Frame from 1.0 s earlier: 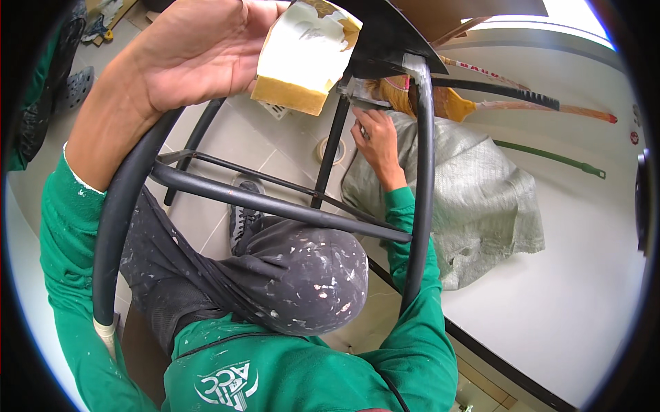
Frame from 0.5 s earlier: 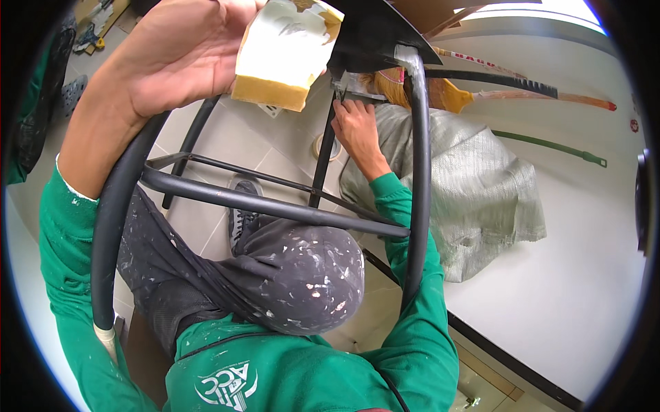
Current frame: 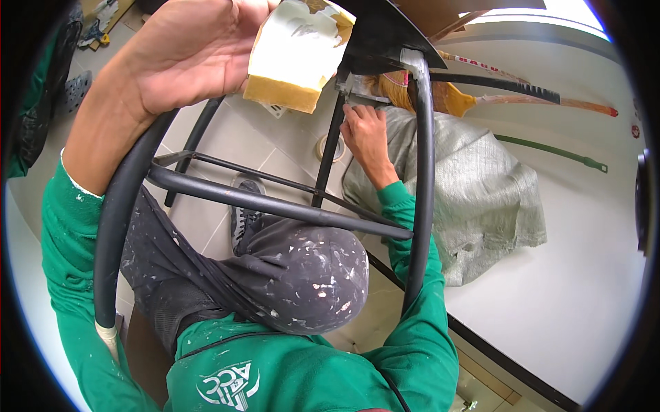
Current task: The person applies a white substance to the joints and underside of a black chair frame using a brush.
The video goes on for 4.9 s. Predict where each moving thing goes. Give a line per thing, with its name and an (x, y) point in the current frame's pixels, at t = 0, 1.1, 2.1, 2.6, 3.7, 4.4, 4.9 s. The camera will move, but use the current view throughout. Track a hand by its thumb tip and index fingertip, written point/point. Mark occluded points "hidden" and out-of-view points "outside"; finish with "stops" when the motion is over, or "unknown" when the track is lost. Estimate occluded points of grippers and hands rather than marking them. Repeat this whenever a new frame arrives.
right hand: (346, 123)/(347, 108) (337, 122)/(337, 119) stops

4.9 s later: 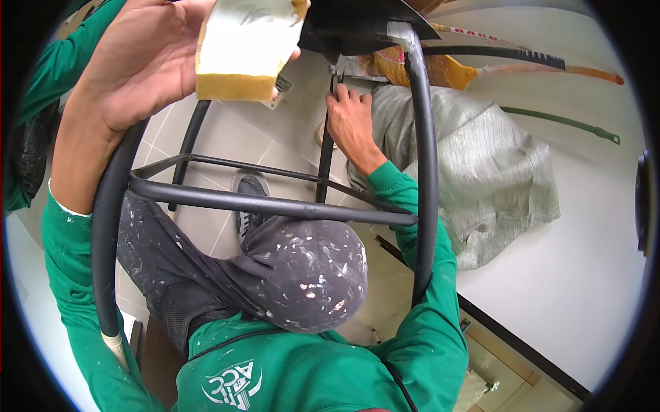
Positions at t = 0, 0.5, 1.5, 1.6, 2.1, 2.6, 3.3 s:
small yellow cardboard container of white paint: (249, 48) (247, 39) (107, 7) (81, 35) (337, 16) (552, 229) (326, 294)
small thin paintbrush: (335, 83) (359, 82) (454, 102) (495, 99) hidden (617, 171) hidden
right hand: (336, 110)/(334, 104) (358, 97)/(351, 84) (465, 121)/(457, 108) (504, 125)/(496, 106) (335, 173)/outside (512, 251)/(588, 205) (318, 293)/(342, 290)

